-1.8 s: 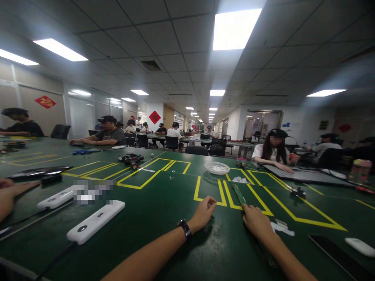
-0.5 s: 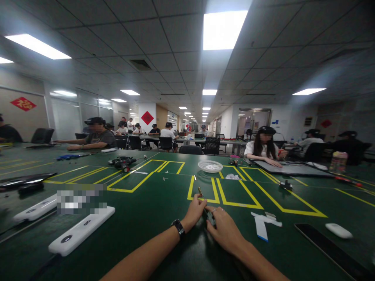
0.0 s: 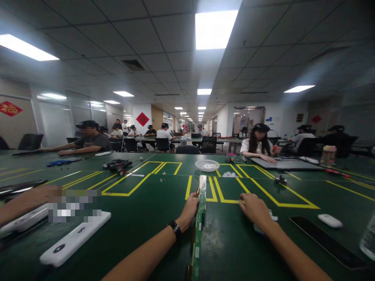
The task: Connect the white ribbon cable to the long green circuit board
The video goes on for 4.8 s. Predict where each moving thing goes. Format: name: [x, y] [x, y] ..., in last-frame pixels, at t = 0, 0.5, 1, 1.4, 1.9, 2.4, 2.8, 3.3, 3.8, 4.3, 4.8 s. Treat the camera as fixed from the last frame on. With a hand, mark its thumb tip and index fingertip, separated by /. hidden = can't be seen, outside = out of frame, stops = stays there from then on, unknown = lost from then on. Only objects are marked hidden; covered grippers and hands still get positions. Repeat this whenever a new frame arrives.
long green circuit board: [200, 214] [199, 216] [199, 216] [198, 216] [201, 219] [203, 224] [205, 224] [205, 223] [205, 223] [205, 224] [208, 224]
white ribbon cable: [267, 220] [267, 220] [250, 227] [239, 230] [220, 238] [221, 240] [232, 236] [237, 238] [237, 237] [238, 237] [241, 238]
left hand: [201, 198]/[202, 196] [205, 199]/[202, 195] [205, 198]/[203, 196] [204, 200]/[206, 199] [209, 201]/[210, 203] [213, 205]/[216, 206] [214, 206]/[217, 206] [214, 206]/[217, 206] [214, 206]/[217, 206] [214, 207]/[217, 208] [216, 209]/[220, 207]
right hand: [241, 202]/[241, 201] [239, 206]/[238, 201] [243, 211]/[243, 209] [226, 213]/[223, 206] [218, 205]/[220, 213] [216, 207]/[219, 214] [218, 206]/[222, 214] [218, 207]/[222, 216] stops

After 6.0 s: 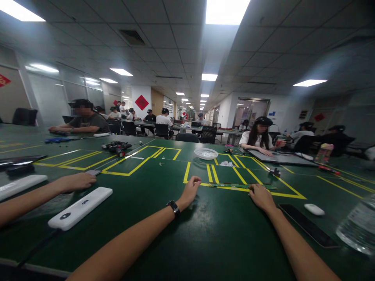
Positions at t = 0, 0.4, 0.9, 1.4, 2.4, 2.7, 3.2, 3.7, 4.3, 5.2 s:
long green circuit board: [237, 186] [234, 187] [235, 186] [234, 185] [233, 182] [232, 185] [232, 188] [231, 197] [226, 201] [201, 196]
white ribbon cable: [246, 207] [250, 206] [262, 205] [262, 205] [262, 205] [262, 205] [262, 205] [262, 205] [262, 205] [257, 206]
left hand: [199, 182]/[201, 181] [199, 182]/[201, 182] [202, 184]/[204, 183] [203, 184]/[204, 184] [204, 188]/[207, 187] [204, 186]/[206, 186] [204, 188]/[206, 187] [204, 188]/[207, 189] [208, 189]/[209, 190] [200, 180]/[205, 186]
right hand: [251, 191]/[250, 189] [249, 189]/[247, 189] [250, 190]/[248, 188] [251, 190]/[249, 184] [234, 189]/[231, 179] [220, 192]/[219, 189] [222, 192]/[224, 191] [222, 195]/[224, 192] [227, 197]/[218, 184] [248, 192]/[252, 194]

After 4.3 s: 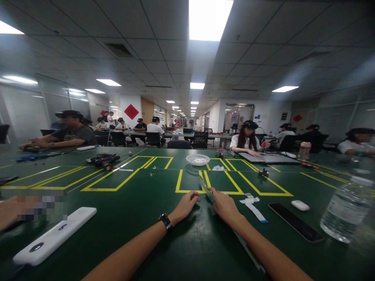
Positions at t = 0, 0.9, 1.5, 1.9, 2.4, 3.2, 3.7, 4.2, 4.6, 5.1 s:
long green circuit board: [218, 207] [193, 204] [193, 207] [196, 211] [197, 211] [198, 211] [207, 203] [213, 197] [222, 192] [223, 179]
white ribbon cable: [252, 206] [248, 208] [244, 210] [220, 214] [221, 217] [218, 217] [228, 207] [232, 212] [233, 206] [233, 206]
left hand: [199, 196]/[201, 197] [191, 188]/[196, 193] [192, 189]/[195, 197] [198, 194]/[203, 204] [200, 194]/[207, 203] [202, 197]/[208, 209] [190, 186]/[194, 187] [184, 183]/[190, 185] stops
right hand: [218, 203]/[210, 190] [239, 194]/[244, 196] [237, 199]/[239, 197] [207, 200]/[206, 199] [205, 199]/[205, 202] [203, 200]/[206, 207] [220, 188]/[218, 192] [228, 195]/[225, 195] [236, 192]/[237, 192] [236, 193]/[235, 185]

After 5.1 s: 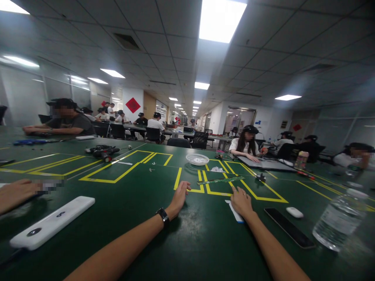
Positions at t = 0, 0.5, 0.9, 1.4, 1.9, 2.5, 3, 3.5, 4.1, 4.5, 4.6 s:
long green circuit board: [221, 180] [221, 180] [221, 180] [211, 186] [209, 191] [208, 191] [208, 192] [208, 192] [205, 195] [204, 202] [203, 202]
white ribbon cable: [235, 211] [235, 211] [235, 211] [235, 211] [235, 211] [235, 211] [235, 211] [235, 211] [235, 211] [216, 213] [216, 213]
left hand: [186, 182]/[190, 185] [189, 185]/[192, 188] [189, 184]/[193, 189] [196, 194]/[198, 196] [203, 209]/[206, 204] [201, 209]/[204, 207] [202, 206]/[205, 200] [201, 208]/[203, 205] [198, 206]/[200, 205] [197, 203]/[197, 194] [197, 203]/[197, 195]
right hand: [234, 195]/[233, 188] [246, 194]/[240, 191] [210, 190]/[210, 182] [213, 195]/[210, 189] [277, 209]/[281, 207] [291, 216]/[292, 222] [288, 213]/[287, 213] [291, 218]/[294, 226] [243, 202]/[246, 201] [216, 202]/[213, 200] [215, 201]/[212, 199]

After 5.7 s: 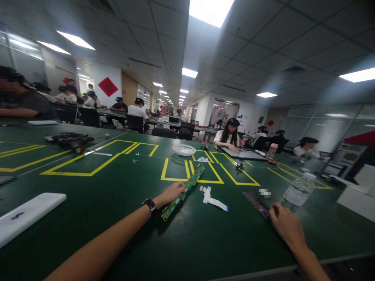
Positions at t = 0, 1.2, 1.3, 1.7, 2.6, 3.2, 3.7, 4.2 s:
long green circuit board: [186, 188] [184, 181] [184, 180] [183, 181] [179, 193] [184, 199] stops
left hand: [184, 191]/[184, 193] [184, 182]/[185, 183] [185, 181]/[186, 181] [186, 186]/[185, 178] [186, 183]/[184, 187] [194, 187]/[193, 186] stops
right hand: [271, 210]/[271, 211] [234, 193]/[234, 190] [220, 191]/[222, 187] [209, 193]/[207, 191] [203, 185]/[203, 186] [202, 183]/[200, 185] [201, 184]/[198, 186] [201, 185]/[199, 188]

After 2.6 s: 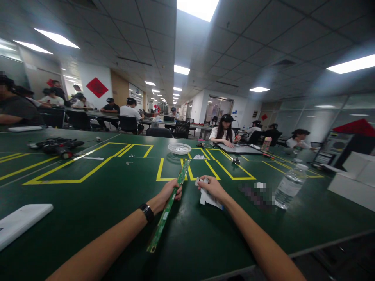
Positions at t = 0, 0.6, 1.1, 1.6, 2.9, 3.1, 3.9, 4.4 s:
long green circuit board: [175, 193] [180, 198] [181, 200] [182, 200] [184, 200] [185, 200] [186, 199] [187, 193]
left hand: [182, 182]/[179, 186] [189, 186]/[189, 185] [188, 186]/[190, 186] [189, 186]/[190, 186] [191, 189]/[194, 184] [191, 190]/[195, 182] [191, 191]/[195, 184] [182, 178]/[183, 177]
right hand: [198, 183]/[199, 183] [197, 181]/[196, 183] [197, 182]/[194, 185] [196, 183]/[195, 186] [195, 186]/[194, 190] [196, 185]/[194, 188] [195, 184]/[194, 189] [203, 176]/[200, 179]

